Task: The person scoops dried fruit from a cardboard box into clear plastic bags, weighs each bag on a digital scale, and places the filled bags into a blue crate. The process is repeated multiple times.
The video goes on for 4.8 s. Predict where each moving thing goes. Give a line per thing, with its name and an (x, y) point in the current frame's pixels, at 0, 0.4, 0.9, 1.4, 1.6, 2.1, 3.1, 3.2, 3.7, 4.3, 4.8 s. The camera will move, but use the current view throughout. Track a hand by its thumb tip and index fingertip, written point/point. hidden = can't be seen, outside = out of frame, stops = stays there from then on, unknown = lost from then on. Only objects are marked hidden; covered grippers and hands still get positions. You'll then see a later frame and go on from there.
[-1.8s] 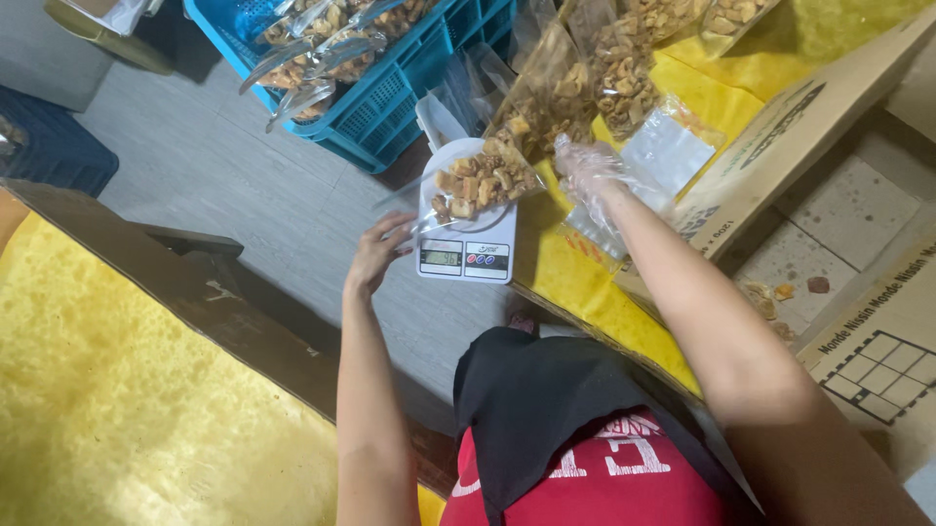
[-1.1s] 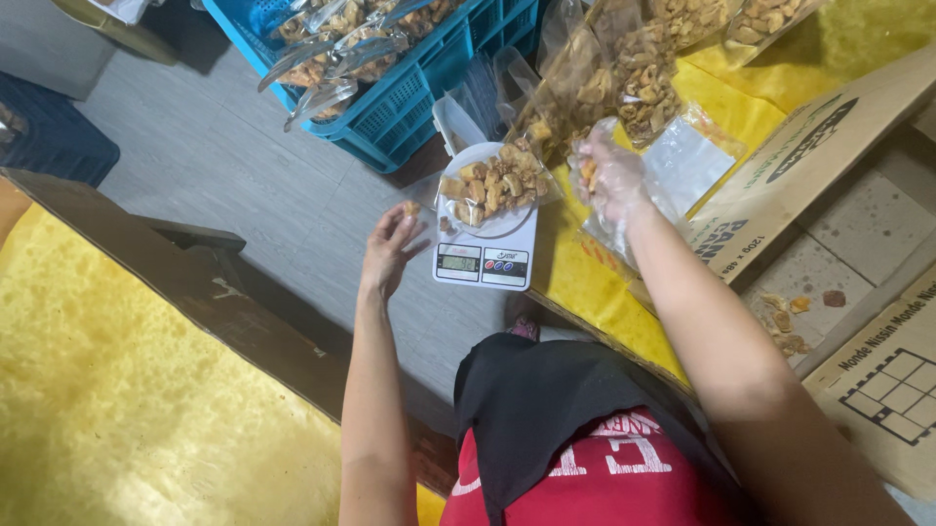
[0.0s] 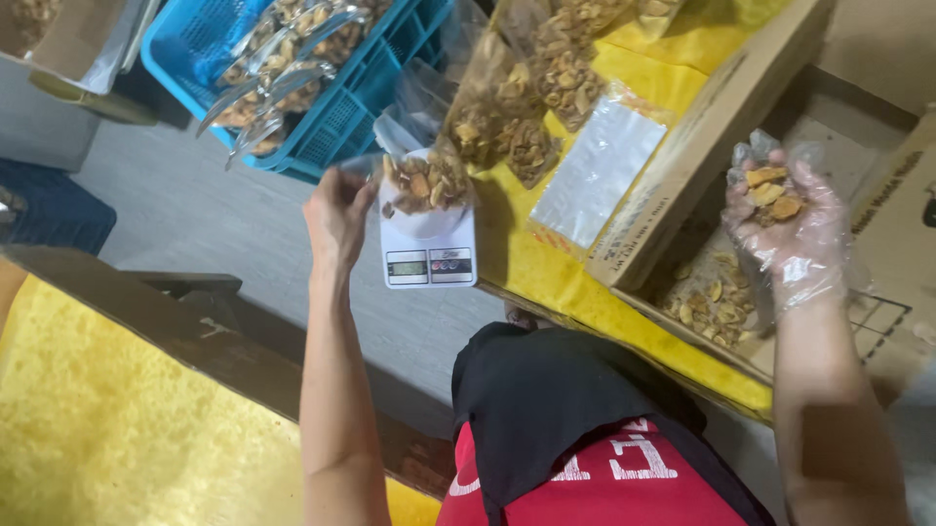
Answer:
clear plastic bag of dried fruit: (420, 183) (509, 108) (564, 12) (561, 36) stops
clear plastic bag for dried fruit: hidden hidden hidden hidden hidden (559, 179) (613, 180) (681, 166) (721, 111) (702, 175) (703, 185)
handful of dried fruit: (771, 194) (744, 200) (745, 220) (729, 213) (727, 200) (707, 212) hidden hidden hidden hidden hidden
left hand: (369, 190)/(361, 190) (481, 90)/(486, 46) outside (508, 82)/(509, 110) (506, 219)/(512, 242) (519, 229)/(526, 237) (621, 181)/(636, 170) (684, 167)/(706, 156) (595, 130)/(658, 126) (681, 166)/(662, 131) (673, 179)/(715, 150)
right hand: (800, 163)/(778, 163) (762, 173)/(738, 162) (766, 199)/(748, 193) (753, 195)/(736, 184) (753, 176)/(731, 167) (728, 181)/(710, 169) (692, 222)/(770, 111) (703, 240)/(761, 95) (866, 83)/(839, 77) (778, 152)/(814, 132) (764, 177)/(759, 174)

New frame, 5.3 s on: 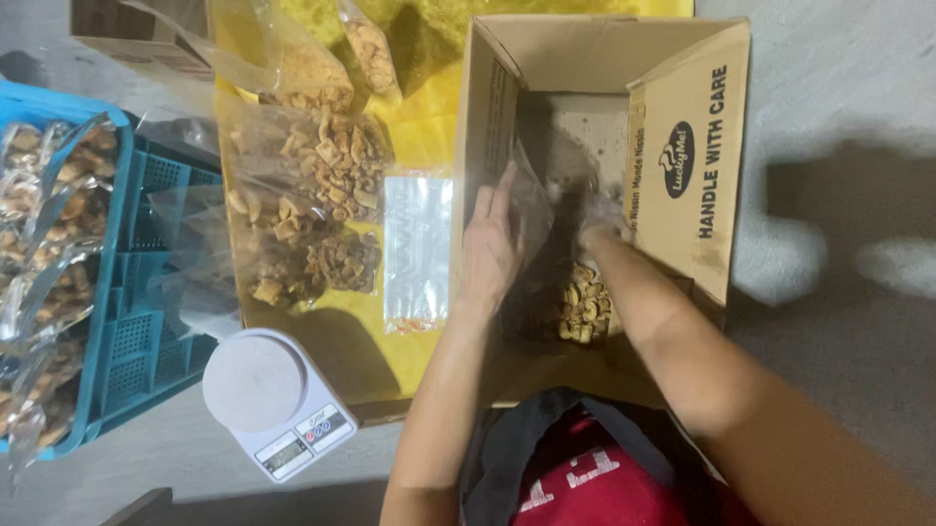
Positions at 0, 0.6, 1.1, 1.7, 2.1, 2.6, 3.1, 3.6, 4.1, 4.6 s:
clear plastic bag for dried fruit: (526, 212) (529, 201) (530, 196) (474, 186) (474, 175) (487, 168) (488, 199) (518, 211) (524, 222) (542, 243)
handful of dried fruit: hidden hidden hidden hidden hidden hidden hidden hidden (572, 233) (552, 226)
left hand: (513, 207)/(508, 157) (512, 195)/(501, 148) (514, 193)/(501, 146) (445, 196)/(397, 173) (440, 187)/(397, 165) (451, 181)/(415, 155) (480, 203)/(481, 167) (498, 208)/(521, 166) (532, 234)/(532, 194) (551, 246)/(516, 185)
right hand: (536, 202)/(540, 198) (529, 300)/(534, 289) (534, 305)/(541, 292) (461, 273)/(469, 257) (492, 311)/(499, 291) (472, 324)/(475, 303) (496, 335)/(493, 310) (507, 333)/(501, 311) (579, 202)/(546, 185) (566, 190)/(560, 183)

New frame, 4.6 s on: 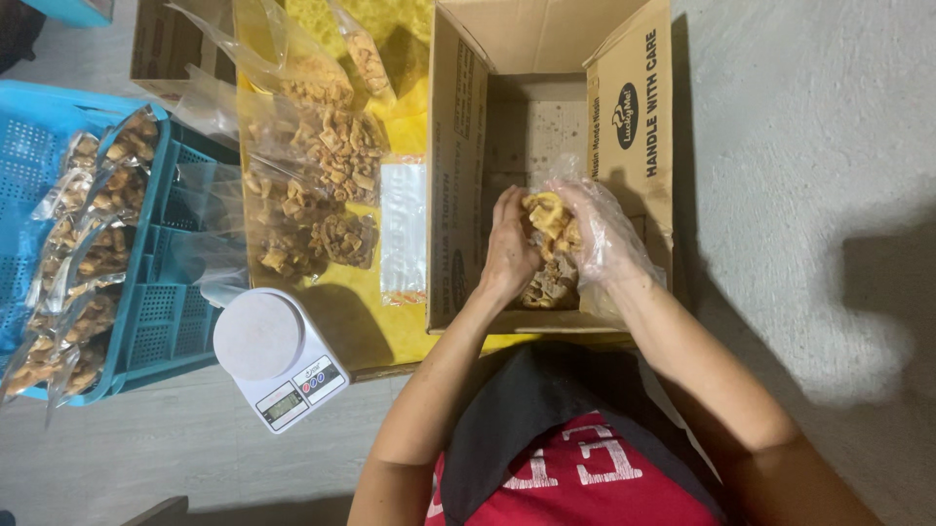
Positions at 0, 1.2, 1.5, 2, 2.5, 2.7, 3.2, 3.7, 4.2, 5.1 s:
clear plastic bag for dried fruit: (544, 241) (505, 133) (503, 147) (496, 144) (501, 158) (495, 158) (532, 184) (543, 199) (537, 202) (548, 221)
handful of dried fruit: (550, 221) (499, 128) (497, 141) (489, 137) (496, 155) (490, 153) (522, 179) (537, 192) (526, 198) (541, 215)
left hand: (551, 243)/(518, 188) (493, 178)/(494, 82) (492, 183)/(489, 96) (484, 183)/(479, 97) (494, 198)/(491, 112) (487, 192)/(484, 105) (522, 212)/(527, 126) (537, 225)/(539, 149) (524, 227)/(527, 156) (539, 243)/(550, 174)
right hand: (561, 186)/(557, 183) (505, 144)/(497, 136) (483, 181)/(474, 162) (485, 311)/(473, 282) (472, 308)/(460, 280) (493, 294)/(483, 265) (477, 309)/(462, 282) (513, 332)/(496, 308) (509, 333)/(492, 310) (612, 206)/(589, 191)

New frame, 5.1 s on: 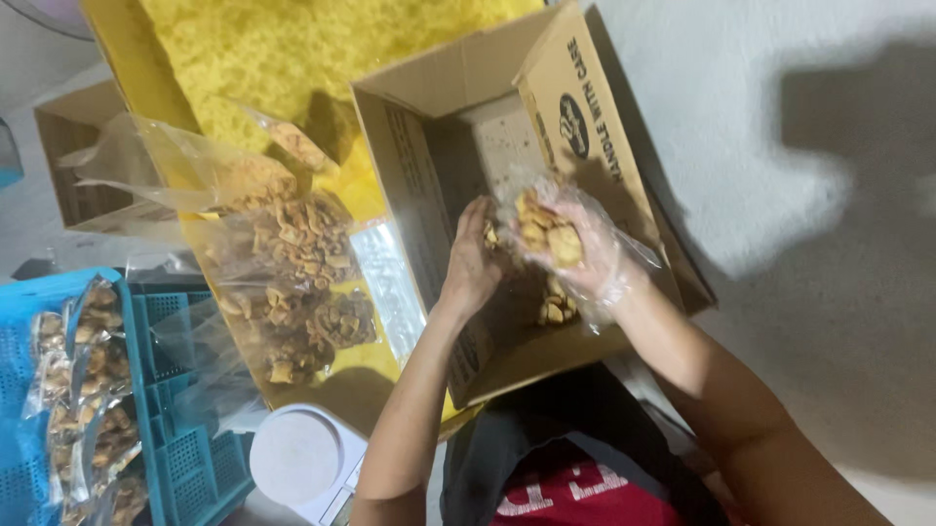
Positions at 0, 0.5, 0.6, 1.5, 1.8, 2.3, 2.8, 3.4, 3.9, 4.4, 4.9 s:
clear plastic bag for dried fruit: (500, 238) (534, 216) (543, 215) (551, 182) (549, 185) (542, 169) (530, 168) (510, 185) (513, 177) (482, 171) (491, 185)
handful of dried fruit: (547, 231) (546, 208) (549, 203) (597, 135) hidden hidden hidden hidden hidden hidden hidden
left hand: (500, 260)/(485, 196) (538, 247)/(520, 170) (540, 227)/(530, 166) (554, 176)/(559, 124) (558, 150)/(569, 123) (532, 127)/(572, 86) (431, 90)/(469, 79) (423, 91)/(457, 100) (456, 109)/(482, 83) (387, 92)/(403, 80) (406, 174)/(432, 115)
right hand: (550, 205)/(525, 199) (592, 170)/(572, 158) (612, 157)/(599, 145) (630, 108)/(609, 103) (617, 106)/(614, 85) (587, 184)/(576, 173) (591, 185)/(575, 164) (610, 187)/(555, 177) (576, 203)/(524, 190) (568, 195)/(533, 179) (580, 157)/(499, 167)

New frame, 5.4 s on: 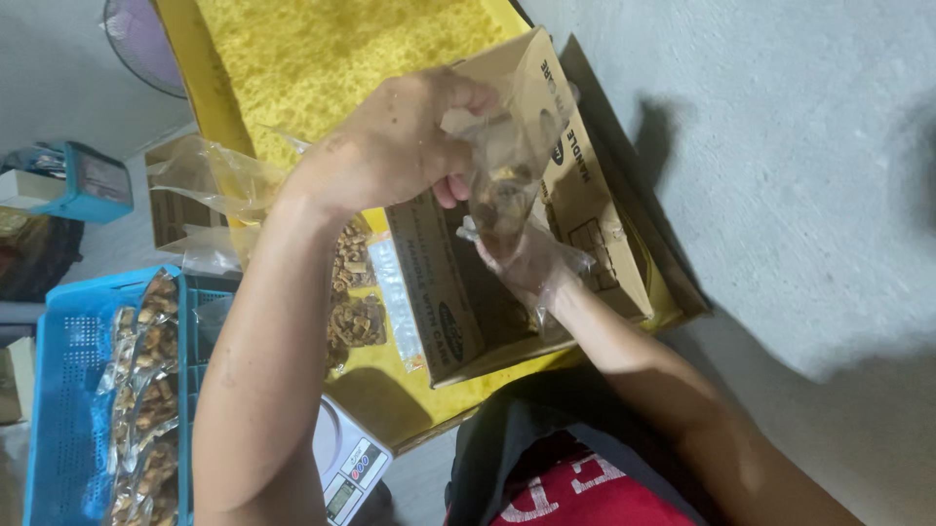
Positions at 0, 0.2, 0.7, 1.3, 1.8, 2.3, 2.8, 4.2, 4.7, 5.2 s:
clear plastic bag for dried fruit: (507, 178) (496, 175) (385, 254) (339, 425) (339, 426) (327, 426) (317, 445) (358, 327) (363, 330) (335, 330)
left hand: (463, 160)/(481, 92) (456, 142)/(454, 76) (250, 329)/(233, 269) outside/(284, 522) outside outside outside/(272, 519) (352, 353)/(335, 299) (340, 336)/(326, 286) (316, 352)/(310, 303)
right hand: (479, 206)/(459, 221) (528, 184)/(474, 196) (423, 203)/(385, 227) (319, 382)/(332, 378) (361, 301)/(356, 291) (337, 304)/(341, 300) (393, 233)/(391, 231) (418, 228)/(408, 215) (319, 272)/(329, 274) (406, 232)/(404, 232)

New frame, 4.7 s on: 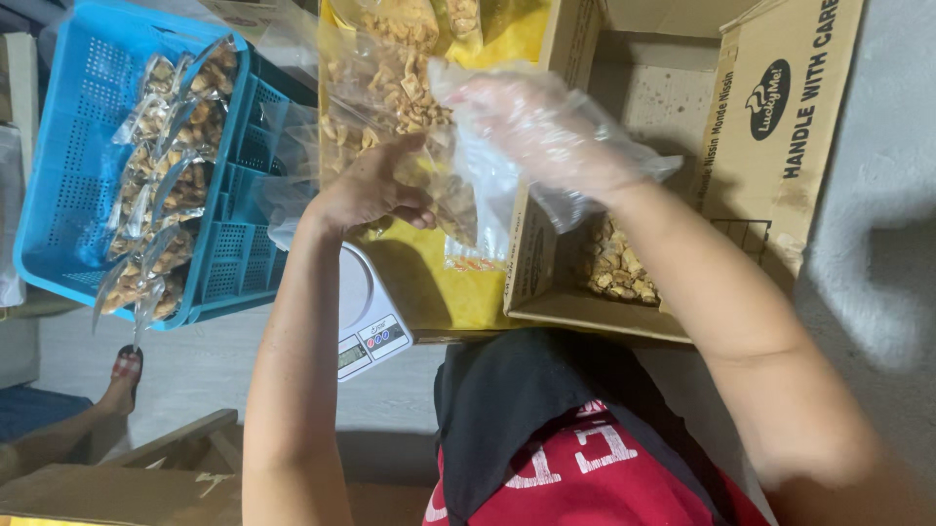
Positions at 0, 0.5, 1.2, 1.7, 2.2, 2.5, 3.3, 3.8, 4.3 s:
clear plastic bag for dried fruit: (436, 200) (411, 189) (348, 272) (370, 288) (355, 289) (355, 289) (422, 89) (447, 66) (441, 67)
left hand: (428, 200)/(424, 133) (399, 208)/(406, 147) (279, 364)/(256, 328) (317, 377)/(309, 355) (281, 413)/(275, 393) (299, 376)/(293, 353) (408, 101)/(428, 41) (398, 72)/(413, 46) (444, 225)/(462, 254)
right hand: (460, 114)/(459, 120) (568, 106)/(550, 105) (359, 222)/(356, 220) (399, 197)/(398, 195) (414, 165)/(414, 163) (410, 156)/(416, 139) (646, 211)/(646, 195) (656, 216)/(655, 194) (639, 216)/(636, 202)

